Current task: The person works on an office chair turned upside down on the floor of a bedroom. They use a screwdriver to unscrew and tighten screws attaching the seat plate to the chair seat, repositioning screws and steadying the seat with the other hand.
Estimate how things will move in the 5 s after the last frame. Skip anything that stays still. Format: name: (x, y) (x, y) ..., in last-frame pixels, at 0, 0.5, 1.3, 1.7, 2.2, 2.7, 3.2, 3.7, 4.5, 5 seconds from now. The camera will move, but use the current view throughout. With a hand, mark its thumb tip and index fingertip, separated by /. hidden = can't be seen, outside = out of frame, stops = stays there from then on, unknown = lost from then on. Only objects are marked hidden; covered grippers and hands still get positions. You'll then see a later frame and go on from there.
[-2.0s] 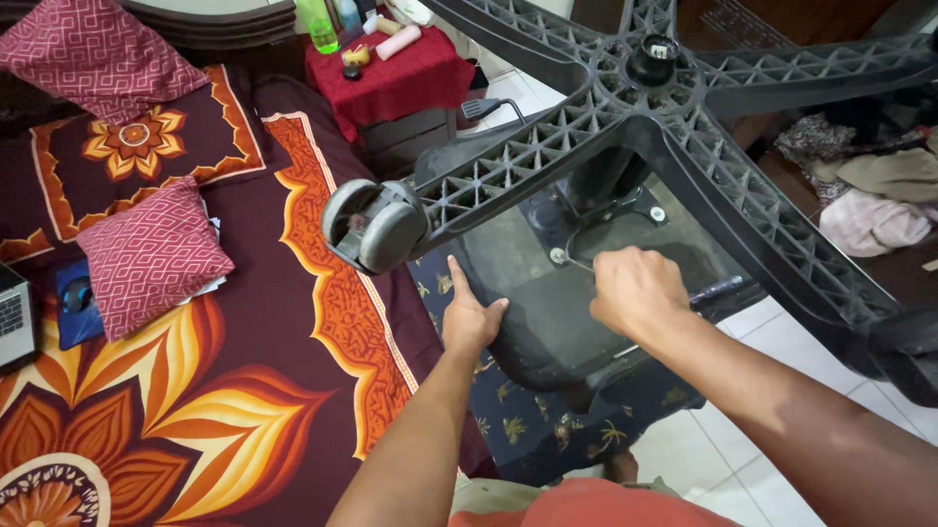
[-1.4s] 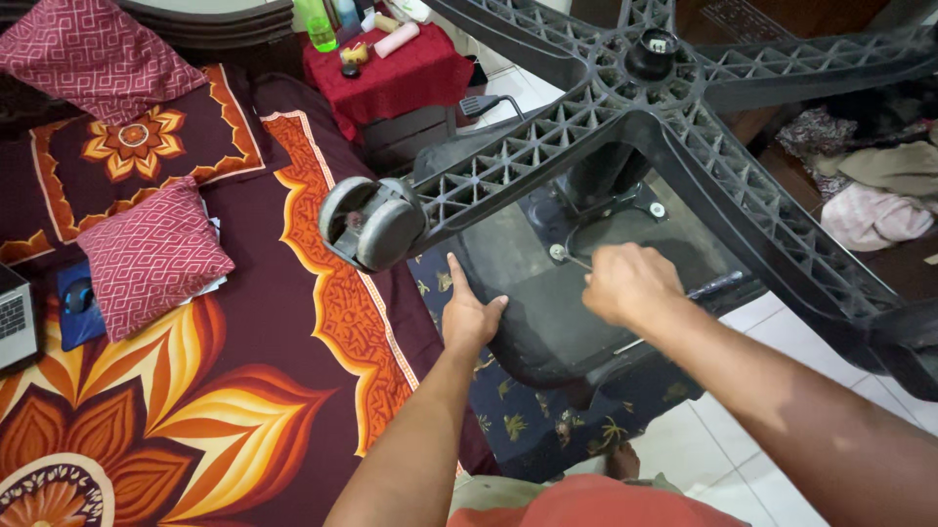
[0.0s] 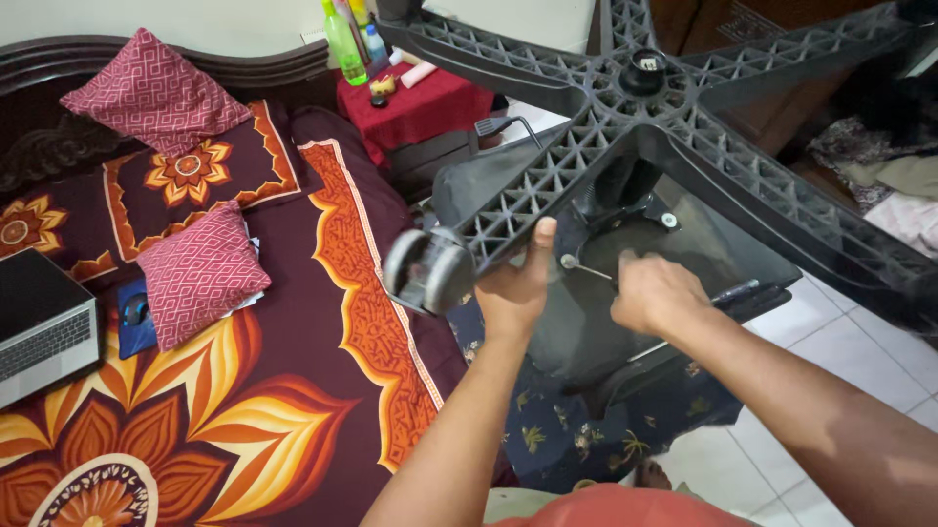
left hand: (551, 225)/(527, 214) (528, 312)/(466, 271) (524, 331)/(466, 279) (525, 332)/(463, 279) (526, 334)/(466, 285) (526, 334)/(463, 283) stops
right hand: (621, 295)/(627, 269) (620, 291)/(626, 275) (621, 293)/(618, 270) (630, 289)/(623, 268) (633, 305)/(632, 285) (629, 300)/(624, 275) (623, 291)/(632, 287) (616, 290)/(631, 292) (617, 275)/(635, 272) (617, 263)/(632, 259)

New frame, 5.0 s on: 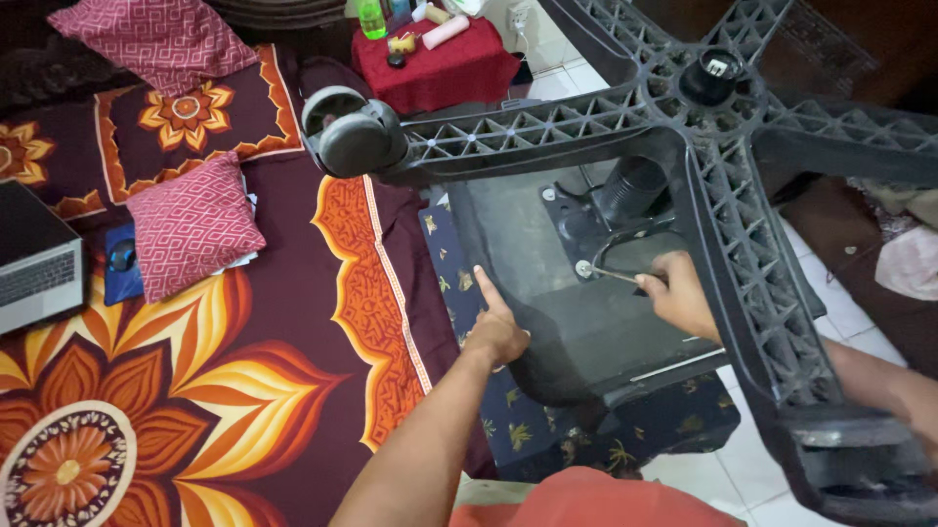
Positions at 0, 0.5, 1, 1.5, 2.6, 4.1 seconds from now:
screwdriver with dark red handle: (642, 283) (632, 309) (622, 319) (624, 327) (624, 322) (606, 295)
right hand: (635, 276)/(651, 273) (652, 308)/(647, 315) (632, 337)/(639, 316) (629, 348)/(633, 328) (624, 333)/(623, 332) (609, 306)/(604, 293)

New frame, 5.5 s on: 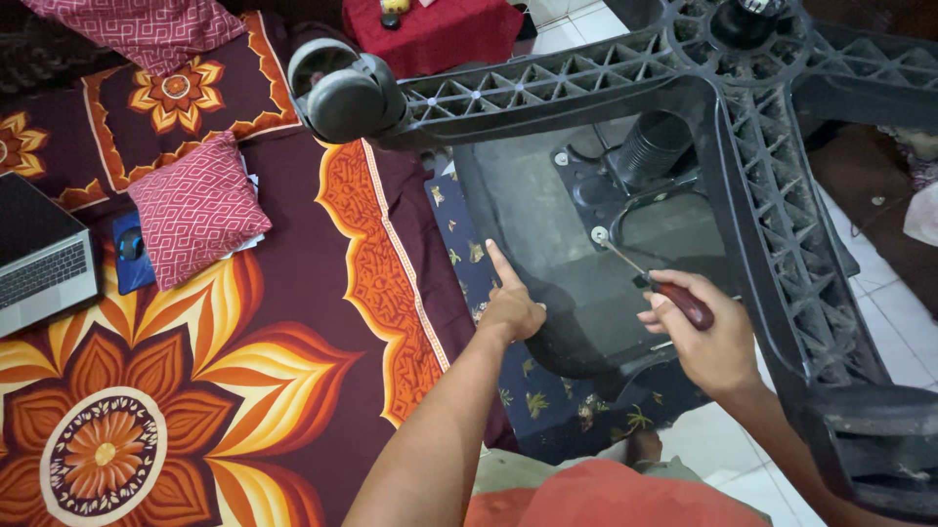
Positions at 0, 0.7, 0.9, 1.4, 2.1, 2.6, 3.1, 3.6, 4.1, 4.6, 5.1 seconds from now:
screwdriver with dark red handle: (652, 280) (659, 265) (662, 263) (650, 271) (659, 252) (659, 240) (656, 243) (657, 246) (659, 236) (637, 236) (630, 211)
left hand: (543, 307)/(481, 246) (540, 307)/(481, 244) (540, 306)/(480, 244) (538, 304)/(480, 243) (542, 302)/(482, 242) (538, 303)/(480, 243) (541, 303)/(481, 240) (541, 302)/(481, 241) (584, 272)/(577, 226) (604, 248)/(616, 237) (562, 281)/(523, 212)
right hand: (659, 299)/(654, 278) (673, 270)/(666, 259) (673, 275)/(667, 259) (662, 281)/(650, 265) (659, 265)/(663, 250) (653, 249)/(661, 232) (648, 256)/(658, 237) (651, 259)/(664, 239) (645, 242)/(659, 230) (617, 251)/(613, 215) (618, 212)/(603, 217)

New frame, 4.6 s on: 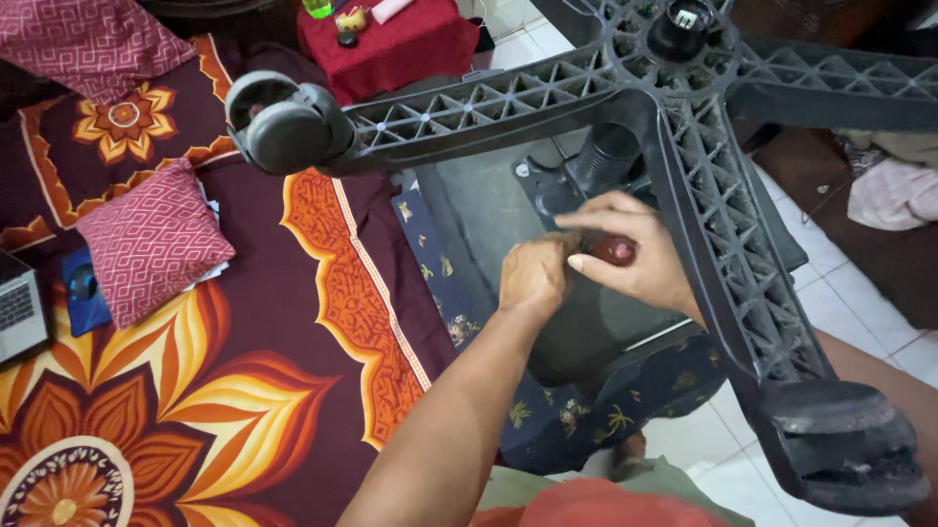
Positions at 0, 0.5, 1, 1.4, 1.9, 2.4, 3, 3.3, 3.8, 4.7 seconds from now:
screwdriver with dark red handle: (598, 246) (591, 221) (588, 222) (592, 225) (588, 218) (587, 216) (593, 224) (594, 227) (593, 232) (592, 239)
left hand: (570, 257)/(580, 245) (533, 291)/(489, 226) (575, 243)/(575, 233) (578, 242)/(575, 232) (586, 234)/(582, 208) (575, 238)/(583, 207) (535, 272)/(499, 204) (521, 300)/(488, 220) unknown
right hand: (580, 262)/(574, 227) (580, 222)/(566, 228) (574, 203)/(567, 198) (593, 236)/(584, 203) (599, 231)/(597, 188) (571, 228)/(590, 194) (602, 233)/(605, 195) (604, 236)/(611, 202) (605, 244)/(605, 210) (615, 257)/(600, 240)

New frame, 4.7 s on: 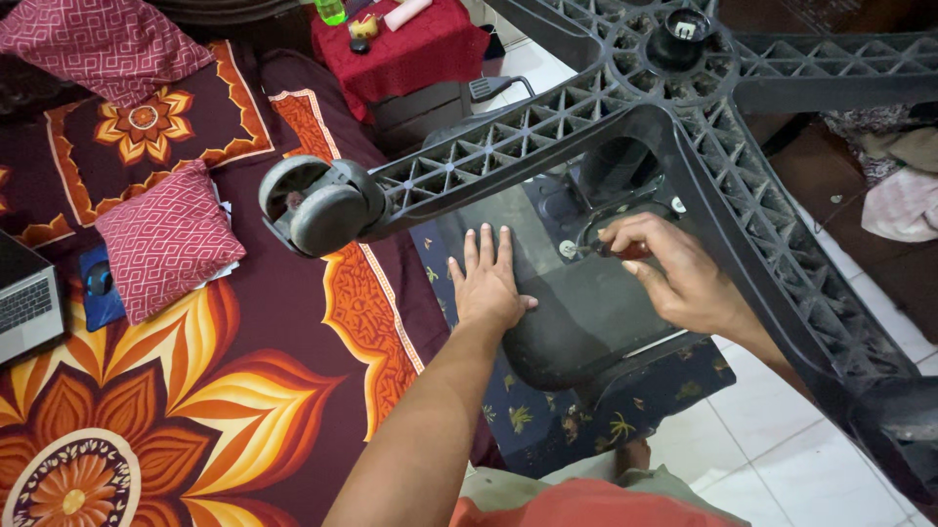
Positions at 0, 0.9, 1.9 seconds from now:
screwdriver with dark red handle: (610, 246) (606, 241) (613, 270)
right hand: (633, 264)/(618, 246) (602, 246)/(619, 220) (616, 291)/(622, 266)

